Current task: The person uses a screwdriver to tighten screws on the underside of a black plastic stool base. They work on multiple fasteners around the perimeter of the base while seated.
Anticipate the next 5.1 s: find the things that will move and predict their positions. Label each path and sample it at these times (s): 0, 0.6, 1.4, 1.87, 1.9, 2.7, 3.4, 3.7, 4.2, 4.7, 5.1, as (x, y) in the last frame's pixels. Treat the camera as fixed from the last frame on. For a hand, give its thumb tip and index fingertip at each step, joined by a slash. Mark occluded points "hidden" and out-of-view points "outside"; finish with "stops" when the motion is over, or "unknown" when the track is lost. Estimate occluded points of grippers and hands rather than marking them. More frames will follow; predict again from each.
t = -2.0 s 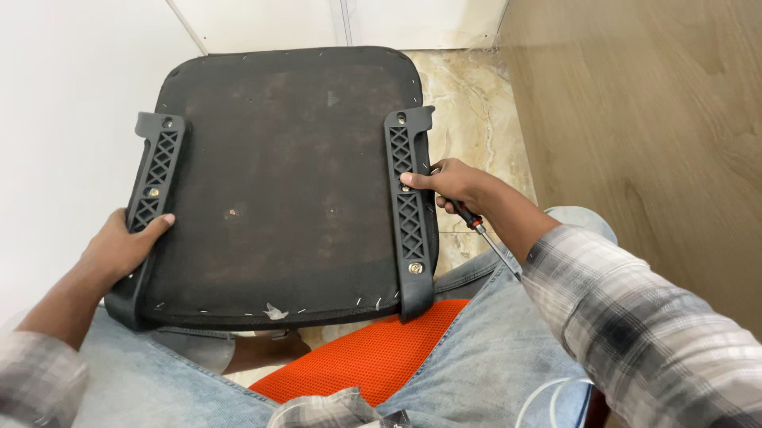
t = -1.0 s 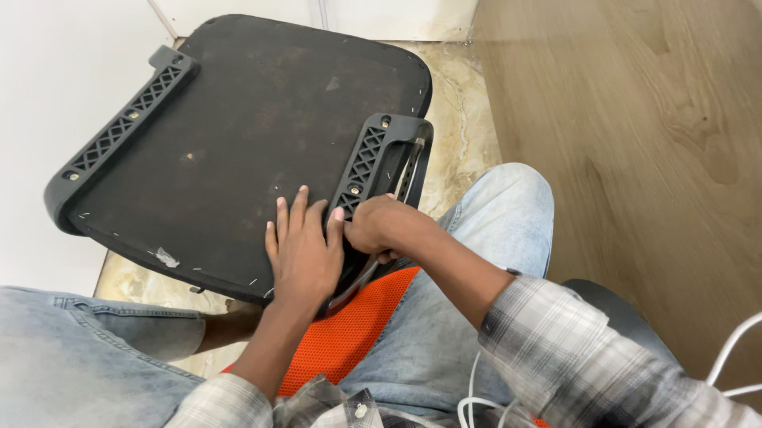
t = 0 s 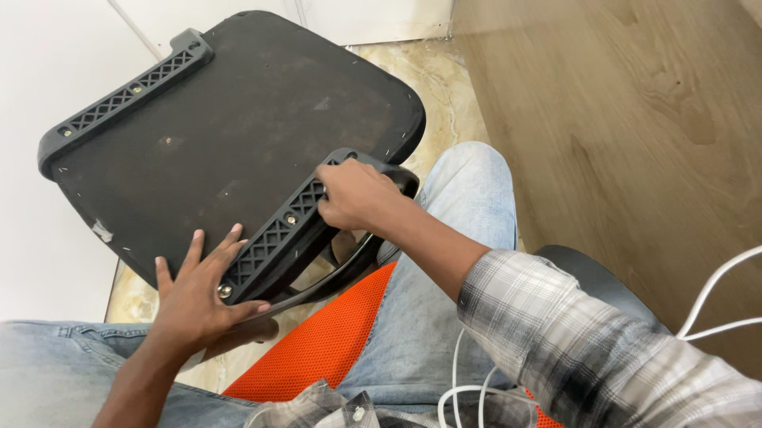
black chair seat base with armrests: (220, 155) (207, 170) (199, 171) (194, 161) (195, 161) (185, 167) (189, 173) stops
red and black screwdriver: hidden (263, 146) (243, 206) (284, 210) (285, 208) (247, 207) (226, 196) (241, 186) (216, 214) (190, 242) (249, 205)
left hand: (270, 315)/(241, 241) (277, 266)/(265, 248) (249, 275)/(243, 270) (260, 274)/(235, 245) (260, 274)/(235, 243) (268, 257)/(263, 248) (264, 248)/(258, 219) (275, 252)/(272, 242) (281, 259)/(271, 246) (280, 292)/(267, 252) (275, 259)/(265, 246)
right hand: (329, 205)/(326, 186) (232, 151)/(252, 122) (220, 218)/(234, 185) (265, 199)/(283, 165) (268, 199)/(286, 166) (225, 215)/(237, 185) (245, 241)/(213, 208) (222, 225)/(231, 200) (254, 264)/(216, 217) (227, 287)/(170, 255) (228, 243)/(212, 200)

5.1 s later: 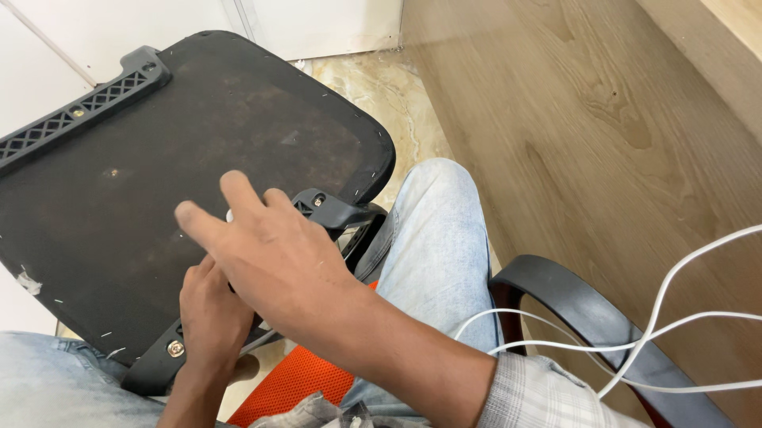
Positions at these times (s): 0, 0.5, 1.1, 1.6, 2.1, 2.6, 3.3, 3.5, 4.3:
black chair seat base with armrests: (168, 190) (173, 188) (174, 193) (155, 181) (154, 183) (148, 191) (146, 182) (154, 186) (164, 180)
red and black screwdriver: (231, 218) (224, 220) (235, 223) (267, 239) (198, 220) (216, 209) (176, 201) (163, 198) hidden
left hand: (256, 272)/(246, 259) (257, 264)/(240, 264) (265, 281)/(246, 267) (260, 278)/(231, 250) (246, 255)/(229, 225) (275, 256)/(257, 238) (237, 266)/(227, 250) (246, 251)/(224, 229) (242, 308)/(218, 262)
right hand: (211, 257)/(192, 214) (186, 269)/(203, 227) (223, 258)/(211, 224) (251, 256)/(255, 227) (217, 265)/(166, 230) (196, 245)/(211, 223) (196, 271)/(200, 251) (84, 290)/(157, 247) (82, 271)/(102, 254)

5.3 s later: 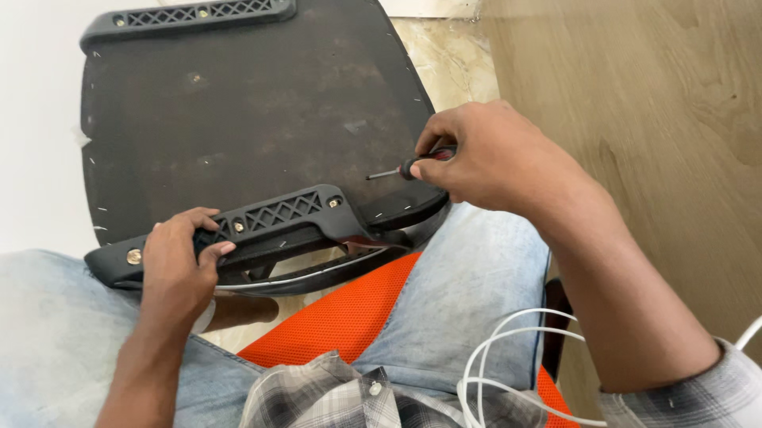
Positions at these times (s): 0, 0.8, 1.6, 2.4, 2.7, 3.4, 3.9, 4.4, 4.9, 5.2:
black chair seat base with armrests: (232, 117) (237, 110) (256, 108) (271, 108) (260, 107) (266, 108) (272, 102) (277, 104) (250, 117) (260, 107)
red and black screwdriver: (419, 165) (354, 161) (350, 128) (359, 121) (362, 119) hidden hidden hidden hidden (371, 116)
left hand: (227, 243)/(213, 226) (326, 196)/(326, 185) (350, 213)/(327, 200) (351, 203)/(337, 196) (349, 201)/(337, 204) (381, 179)/(371, 169) (377, 154)/(363, 155) (372, 150)/(376, 162) (327, 207)/(326, 217) (356, 175)/(336, 192)
right hand: (412, 167)/(424, 158) (350, 168)/(350, 138) (335, 178)/(337, 139) (331, 188)/(328, 158) (336, 182)/(348, 144) (262, 165)/(304, 125) (224, 135)/(258, 154) (331, 155)/(365, 158) (346, 179)/(348, 151) (334, 162)/(364, 115)

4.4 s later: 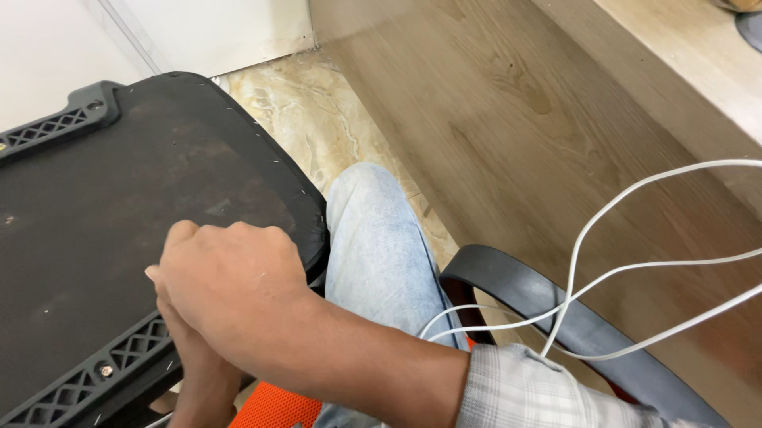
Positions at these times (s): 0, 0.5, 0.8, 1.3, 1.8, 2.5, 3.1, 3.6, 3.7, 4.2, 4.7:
black chair seat base with armrests: (74, 248) (71, 255) (66, 250) (71, 254) (75, 249) (64, 252) (74, 253) (62, 260) (49, 262) (61, 253) (56, 254)
red and black screwdriver: hidden hidden (186, 227) (136, 272) (147, 265) hidden hidden hidden hidden hidden hidden
left hand: (213, 249)/(229, 254) (206, 309)/(208, 320) (217, 272)/(202, 296) (192, 306)/(192, 298) (203, 308)/(205, 300) (216, 325)/(206, 312) (227, 291)/(212, 305) (198, 320)/(190, 321) (204, 318)/(191, 312) (192, 329)/(192, 330) (182, 315)/(191, 291)
right hand: (154, 282)/(203, 265) (183, 298)/(174, 269) (159, 289)/(177, 228) (141, 308)/(119, 279) (167, 319)/(143, 291) (154, 327)/(155, 309) (119, 311)/(159, 264) (149, 348)/(135, 331) (137, 371)/(110, 349) (144, 361)/(133, 341) (45, 375)/(81, 335)

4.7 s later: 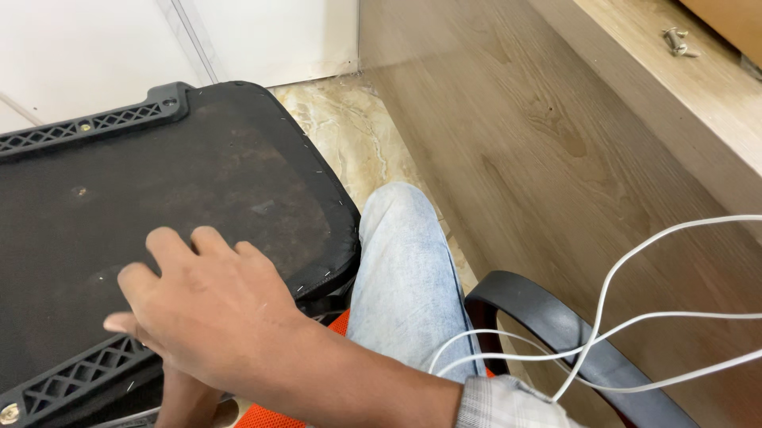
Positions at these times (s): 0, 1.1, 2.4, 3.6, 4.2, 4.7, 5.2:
black chair seat base with armrests: (129, 225) (106, 224) (115, 217) (132, 224) (140, 217) (125, 225) (130, 227)
red and black screwdriver: hidden (164, 289) (191, 295) (199, 293) (211, 248) (188, 252) (218, 261)
left hand: (226, 296)/(234, 275) (248, 300)/(233, 277) (240, 293)/(242, 283) (248, 301)/(235, 271) (233, 287)/(241, 274) (231, 286)/(231, 285) (250, 280)/(241, 270)
right hand: (122, 327)/(152, 297) (85, 280)/(119, 295) (118, 267)/(177, 315) (130, 267)/(165, 306) (146, 227)/(182, 268) (112, 243)/(175, 280) (171, 230)/(183, 269)

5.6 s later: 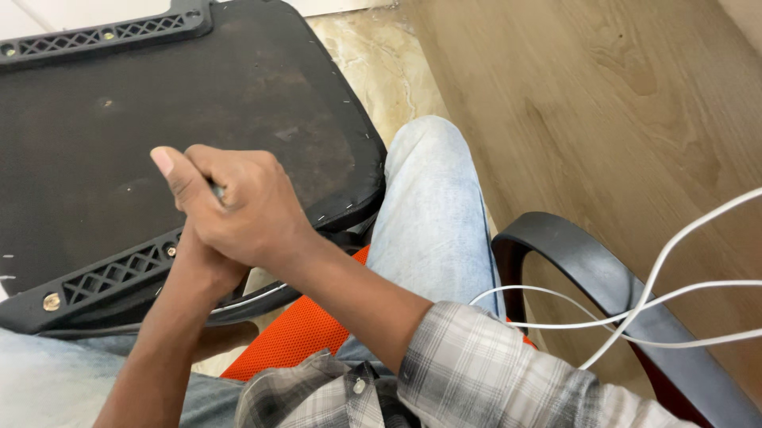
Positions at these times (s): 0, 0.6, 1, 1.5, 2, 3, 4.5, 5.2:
black chair seat base with armrests: (150, 139) (155, 138) (160, 140) (162, 138) (154, 139) (151, 145) (133, 145) (135, 148)
red and black screwdriver: (218, 193) (210, 175) (213, 178) hidden hidden hidden (249, 212) hidden
left hand: (271, 219)/(267, 202) (255, 208)/(258, 183) (263, 205)/(264, 178) (293, 239)/(292, 238) (291, 230)/(299, 233) (253, 210)/(289, 217) (234, 201)/(258, 220) (244, 205)/(251, 210)
right hand: (156, 157)/(196, 202) (134, 169)/(205, 189) (181, 176)/(213, 173) (202, 151)/(248, 131) (278, 192)/(281, 181) (266, 233)/(281, 233) (252, 185)/(268, 184) (208, 213)/(252, 208)

